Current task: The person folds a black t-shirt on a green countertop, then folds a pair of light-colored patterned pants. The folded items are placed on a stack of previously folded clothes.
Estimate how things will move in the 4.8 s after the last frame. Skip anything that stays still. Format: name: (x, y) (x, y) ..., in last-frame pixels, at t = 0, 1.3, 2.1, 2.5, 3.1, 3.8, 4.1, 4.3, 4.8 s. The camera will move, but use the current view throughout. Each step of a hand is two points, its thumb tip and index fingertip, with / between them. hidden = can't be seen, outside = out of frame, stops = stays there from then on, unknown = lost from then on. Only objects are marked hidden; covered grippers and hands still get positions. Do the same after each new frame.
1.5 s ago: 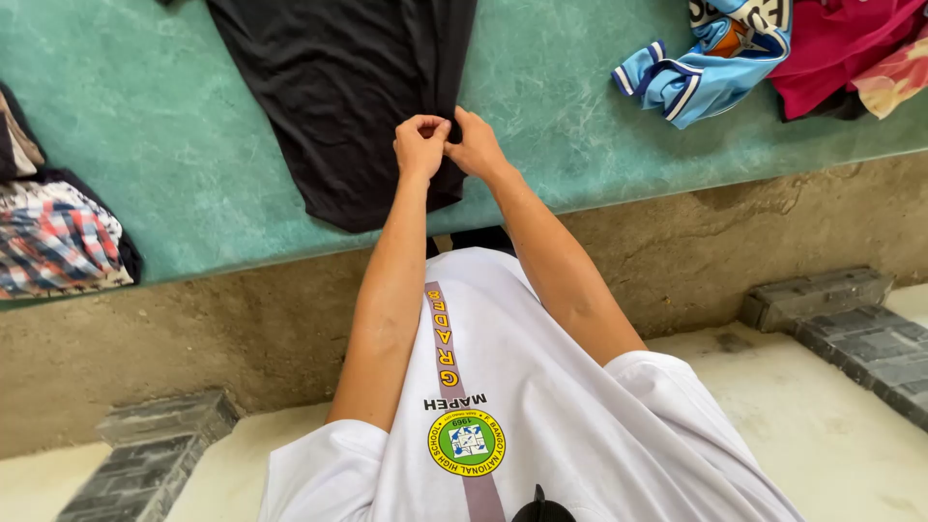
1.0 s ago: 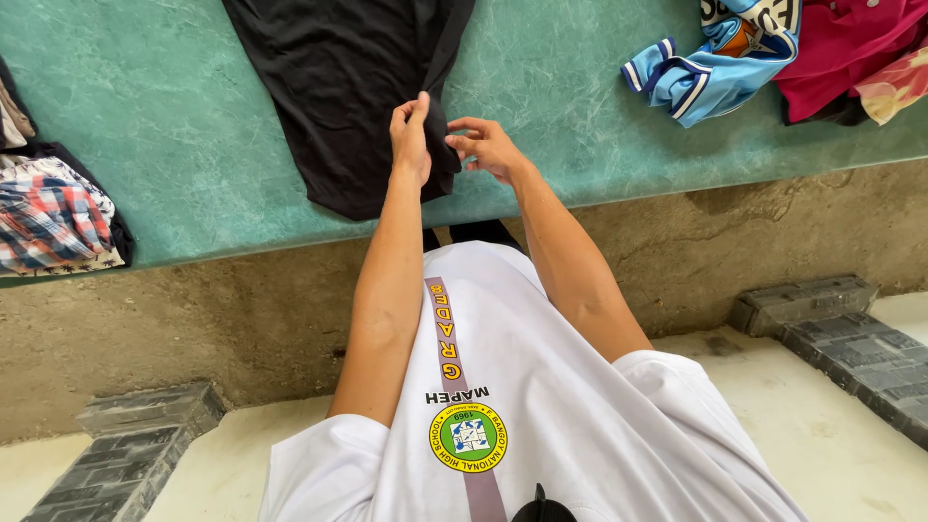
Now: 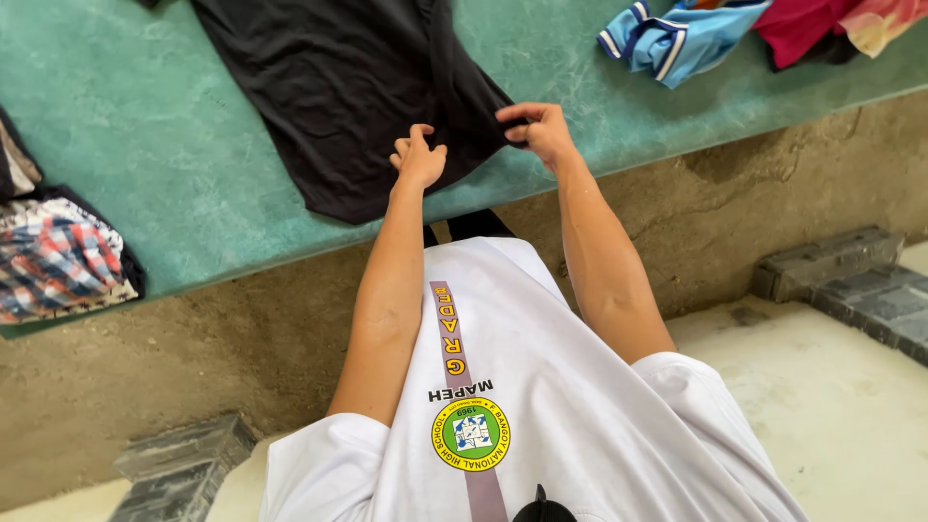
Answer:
black t-shirt: (348, 61) (395, 45) (387, 11) outside outside outside outside outside outside
left hand: (446, 146)/(431, 129) (354, 169)/(333, 156) (340, 194)/(318, 202) (321, 121)/(290, 90) (287, 17)/outside outside outside outside outside
right hand: (510, 136)/(500, 116) (457, 123)/(465, 101) (358, 163)/(316, 116) (352, 96)/(341, 26) (365, 25)/outside outside outside outside outside

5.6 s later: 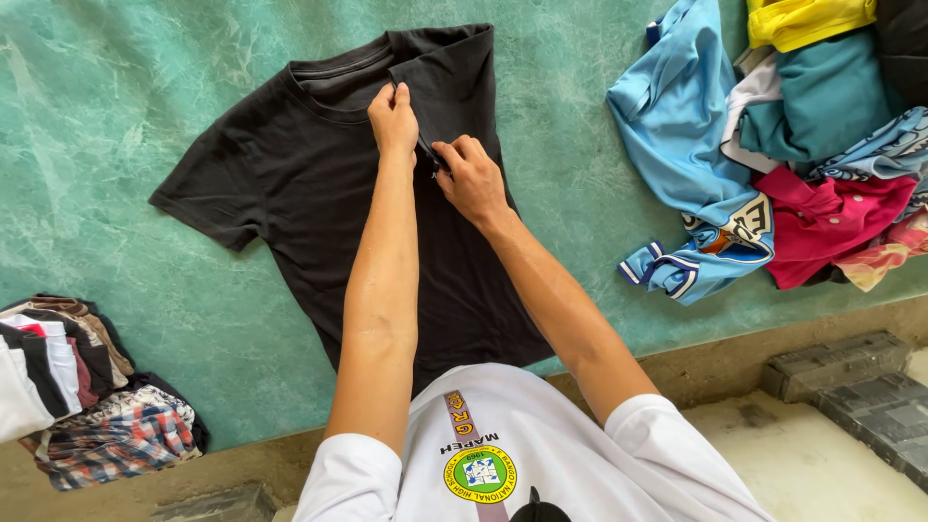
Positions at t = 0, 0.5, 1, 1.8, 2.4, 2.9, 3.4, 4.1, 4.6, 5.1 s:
black t-shirt: (423, 210) (424, 208) (436, 213) (360, 228) (366, 239) (373, 230) (355, 233) (395, 207) (372, 214) (392, 213)
left hand: (401, 83)/(412, 82) (393, 90)/(394, 85) (454, 135)/(424, 89) (282, 209)/(246, 191) (206, 232)/(175, 234) (247, 184)/(256, 165) (264, 192)/(223, 161) (273, 176)/(254, 166) (264, 186)/(256, 186) (285, 202)/(277, 202)
right hand: (443, 168)/(435, 143) (458, 153)/(461, 130) (494, 90)/(523, 46) (349, 162)/(331, 118) (251, 262)/(222, 242) (270, 190)/(278, 164) (293, 197)/(285, 130) (307, 157)/(301, 130) (312, 133)/(318, 116) (243, 153)/(243, 140)

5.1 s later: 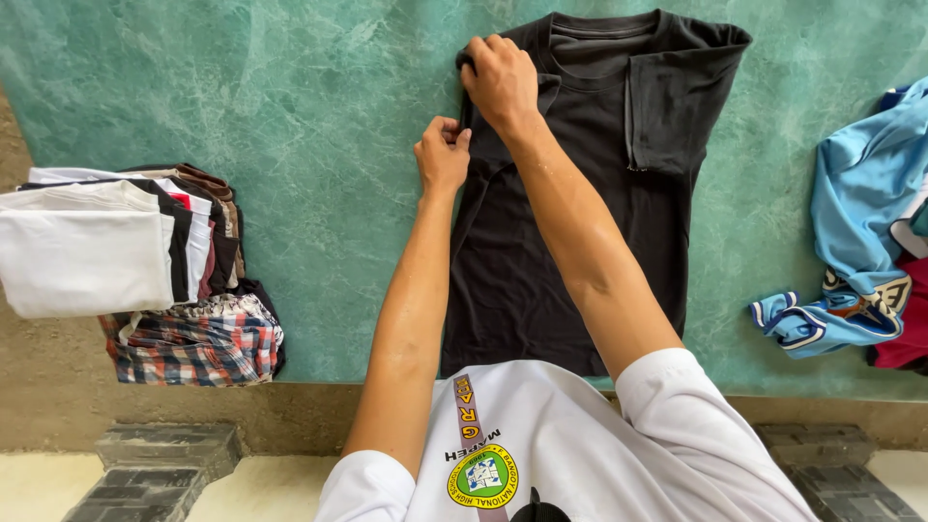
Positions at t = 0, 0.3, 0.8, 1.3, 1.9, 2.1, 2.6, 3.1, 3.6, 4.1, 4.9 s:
black t-shirt: (580, 181) (580, 181) (579, 189) (544, 189) (557, 183) (558, 176) (562, 171) (553, 175) (549, 174) (538, 187) (542, 167)
left hand: (467, 130)/(456, 127) (464, 132)/(456, 130) (469, 143)/(464, 143) (442, 71)/(431, 90) (428, 47)/(418, 38) (438, 55)/(430, 47) (409, 48)/(413, 58) (465, 162)/(447, 167) (449, 200)/(445, 195) (466, 119)/(446, 70) (508, 99)/(501, 46)
right hand: (465, 64)/(474, 51) (482, 49)/(491, 42) (477, 37)/(493, 45) (495, 109)/(497, 44) (494, 103)/(494, 33) (494, 105)/(493, 31) (493, 98)/(499, 27) (519, 75)/(530, 71) (510, 115)/(527, 59) (480, 165)/(506, 67) (585, 109)/(614, 70)

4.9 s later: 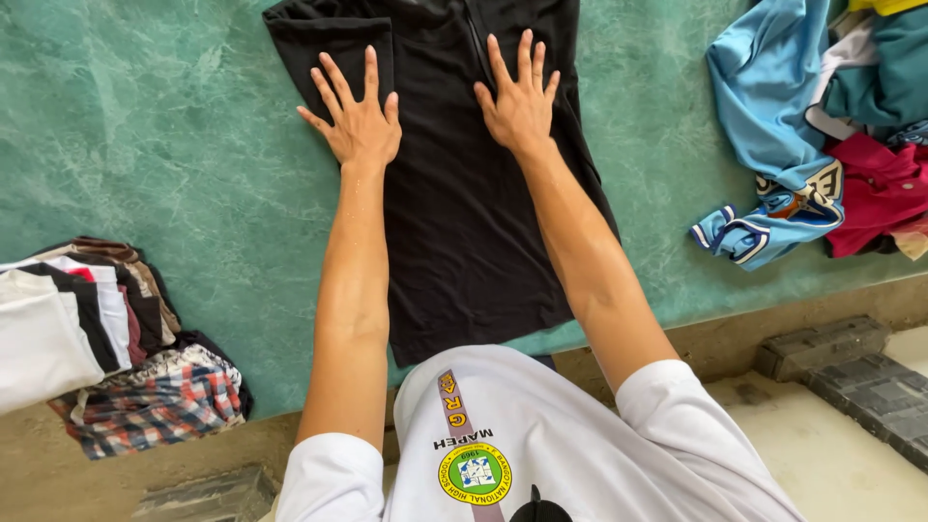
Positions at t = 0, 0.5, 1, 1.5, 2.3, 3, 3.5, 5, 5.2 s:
black t-shirt: (457, 152) (457, 152) (451, 168) (445, 174) (428, 190) (433, 186) (456, 184) (451, 242) (474, 237)
left hand: (395, 99)/(369, 49) (440, 210)/(419, 174) (560, 229)/(563, 202) (580, 185)/(568, 150) (533, 194)/(537, 170) (534, 181)/(532, 155) (534, 171)/(569, 117) (534, 281)/(538, 246) (490, 271)/(480, 243)
right hand: (476, 85)/(491, 38) (551, 167)/(568, 130) (593, 243)/(604, 248) (584, 280)/(579, 269) (552, 301)/(576, 298) (557, 263)/(567, 265) (568, 218)/(555, 217) (571, 316)/(587, 286) (539, 280)/(546, 256)

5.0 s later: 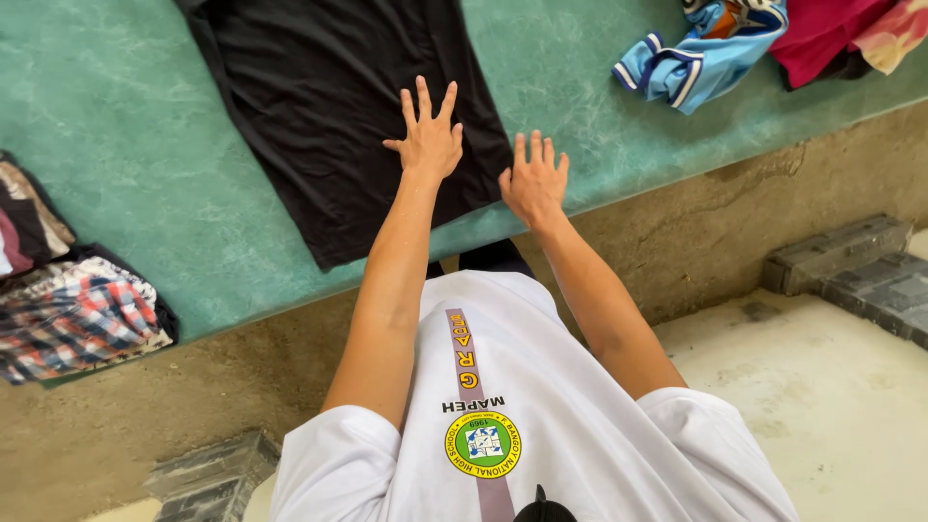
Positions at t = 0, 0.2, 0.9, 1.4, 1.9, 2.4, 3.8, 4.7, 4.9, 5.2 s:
black t-shirt: (355, 87) (375, 74) (438, 40) (448, 48) (444, 62) (430, 51) (442, 47) (446, 61) (455, 58) (444, 23)
left hand: (456, 129)/(453, 85) (400, 114)/(386, 85) (376, 151)/(358, 153) (408, 197)/(392, 189) (423, 229)/(411, 222) (405, 210)/(393, 223) (396, 161)/(369, 158) (393, 188)/(381, 189) (395, 188)/(383, 191) (421, 215)/(398, 208)
right hand: (508, 172)/(521, 134) (453, 116)/(454, 84) (332, 110)/(353, 103) (359, 88)/(376, 86) (355, 115)/(363, 101) (373, 130)/(374, 115) (343, 104)/(299, 43) (347, 81)/(359, 78) (362, 77)/(373, 74) (379, 135)/(350, 89)

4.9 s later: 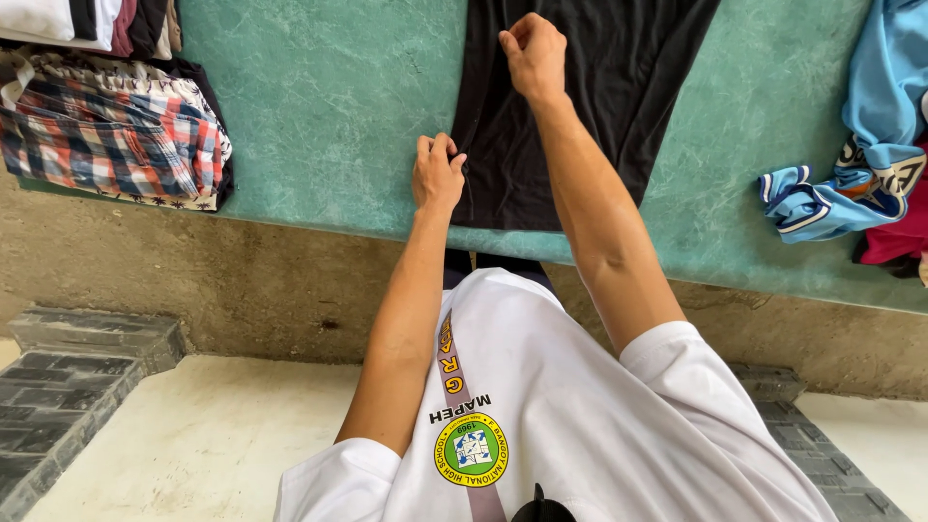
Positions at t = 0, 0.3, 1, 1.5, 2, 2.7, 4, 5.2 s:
black t-shirt: (583, 73) (594, 35) (594, 35) outside outside outside (575, 75) (575, 100)
left hand: (463, 157)/(451, 153) (470, 195)/(453, 176) outside outside outside outside (478, 142)/(448, 134) (494, 133)/(496, 135)
right hand: (501, 36)/(511, 40) (485, 100)/(493, 43) outside outside outside outside (635, 198)/(669, 181) (651, 180)/(647, 189)

